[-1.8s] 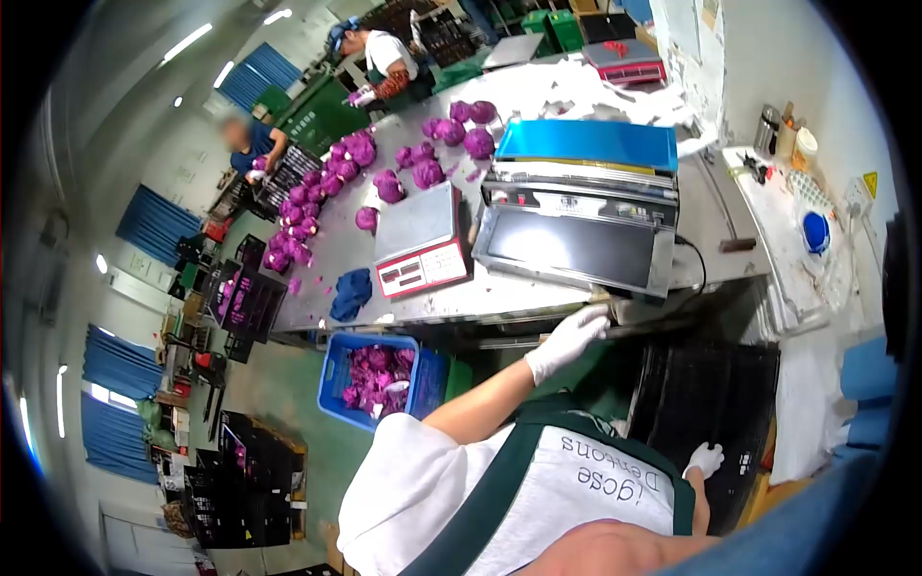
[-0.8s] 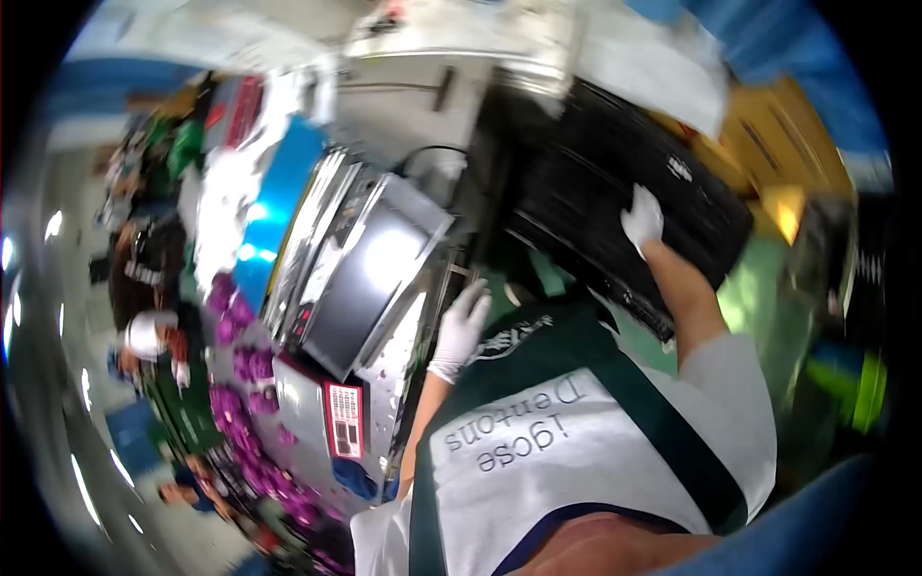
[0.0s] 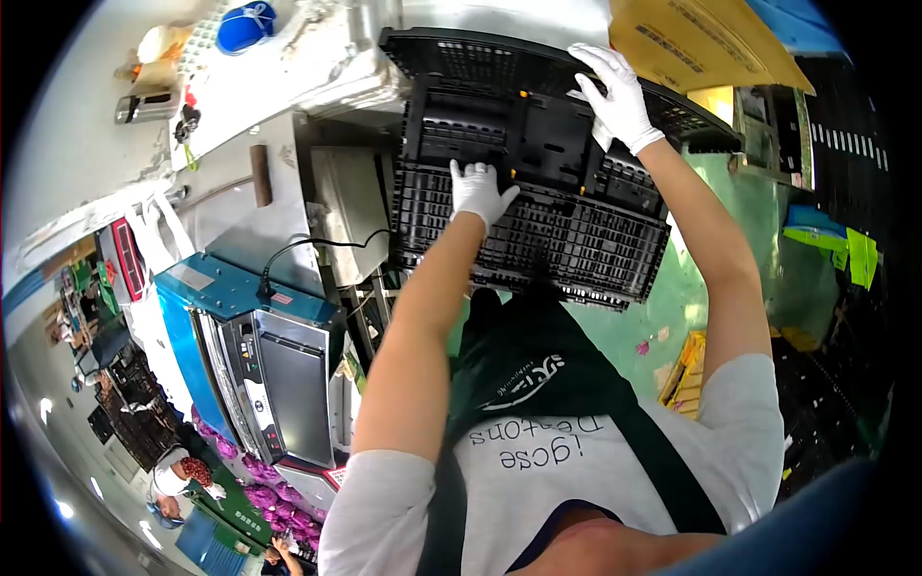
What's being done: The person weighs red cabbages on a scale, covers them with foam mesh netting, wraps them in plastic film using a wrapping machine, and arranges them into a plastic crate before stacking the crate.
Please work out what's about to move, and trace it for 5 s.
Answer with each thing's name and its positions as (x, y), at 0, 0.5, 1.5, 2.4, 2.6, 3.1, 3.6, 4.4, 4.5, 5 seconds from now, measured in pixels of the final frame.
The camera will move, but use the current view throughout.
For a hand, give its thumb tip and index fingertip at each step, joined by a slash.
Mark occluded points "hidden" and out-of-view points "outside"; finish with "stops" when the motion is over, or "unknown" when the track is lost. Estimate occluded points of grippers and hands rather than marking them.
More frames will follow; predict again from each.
black folding plastic crate: (545, 170) (539, 203) (510, 208) (543, 209) (529, 205) (496, 230) (443, 218) stops
red cabbage: (259, 468) (259, 468) (259, 468) (259, 468) (259, 468) (259, 468) (259, 468) (263, 471) (263, 481) (302, 514)
white foam mesh sleeve: hidden hidden hidden hidden hidden hidden hidden hidden (178, 381) (202, 472)
left hand: (514, 189)/(488, 168) (526, 251)/(510, 241) (382, 214)/(368, 221) (455, 233)/(462, 183) (389, 215)/(391, 178) (355, 476)/(343, 460) (314, 530)/(309, 528) (260, 470)/(264, 470) (261, 482)/(264, 480) (305, 513)/(302, 515)
right hand: (580, 77)/(572, 53) (569, 190)/(567, 169) (567, 131)/(561, 112) (673, 279)/(677, 280) (672, 281)/(674, 272) (408, 327)/(389, 314) (254, 506)/(248, 504) (198, 378)/(189, 368) (188, 392)/(180, 383) (172, 496)/(158, 480)

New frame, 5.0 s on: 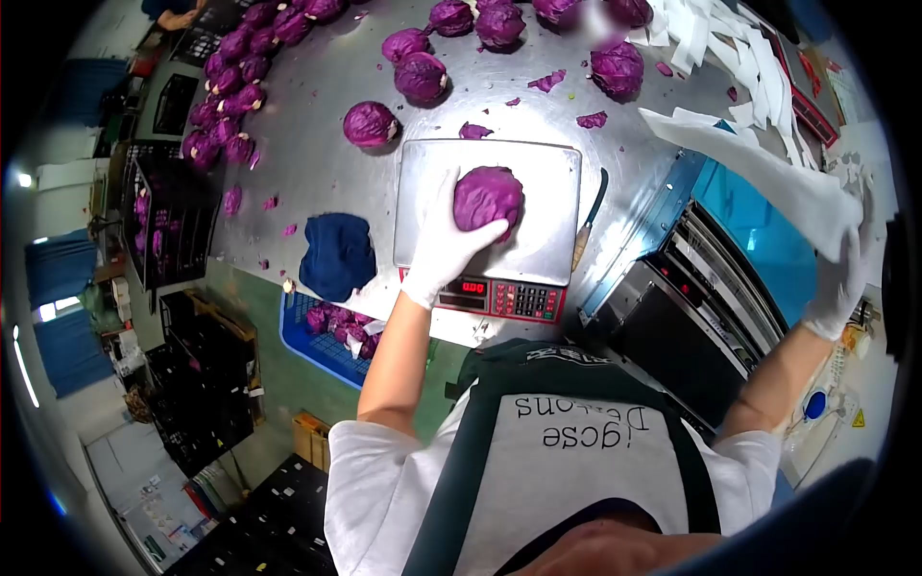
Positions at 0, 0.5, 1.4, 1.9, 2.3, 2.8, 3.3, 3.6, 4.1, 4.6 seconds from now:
red cabbage: (487, 203) (467, 226) (467, 226) (478, 220) (505, 296) (680, 391) (806, 276) (822, 297) (822, 297) (781, 325)
white foam mesh sleeve: (764, 176) (659, 434) (561, 384) (483, 208) (512, 294) (682, 382) (805, 277) (823, 297) (823, 297) (783, 328)
clear plastic wrapping film: hidden hidden hidden hidden hidden hidden hidden (769, 326) (844, 337) (788, 336)
left hand: (502, 228)/(455, 173) (568, 327)/(558, 268) (513, 292)/(531, 295) (434, 210)/(432, 199) (469, 270)/(508, 263) (690, 343)/(695, 324) (804, 280)/(798, 235) (742, 275)/(759, 291) (841, 273)/(844, 266) (787, 324)/(791, 297)
right hand: (857, 227)/(858, 185) (646, 302)/(625, 294) (559, 369)/(545, 331) (531, 180)/(529, 153) (550, 275)/(540, 254) (717, 373)/(685, 337) (813, 283)/(810, 262) (789, 350)/(788, 343) (862, 375)/(862, 358) (783, 377)/(791, 337)

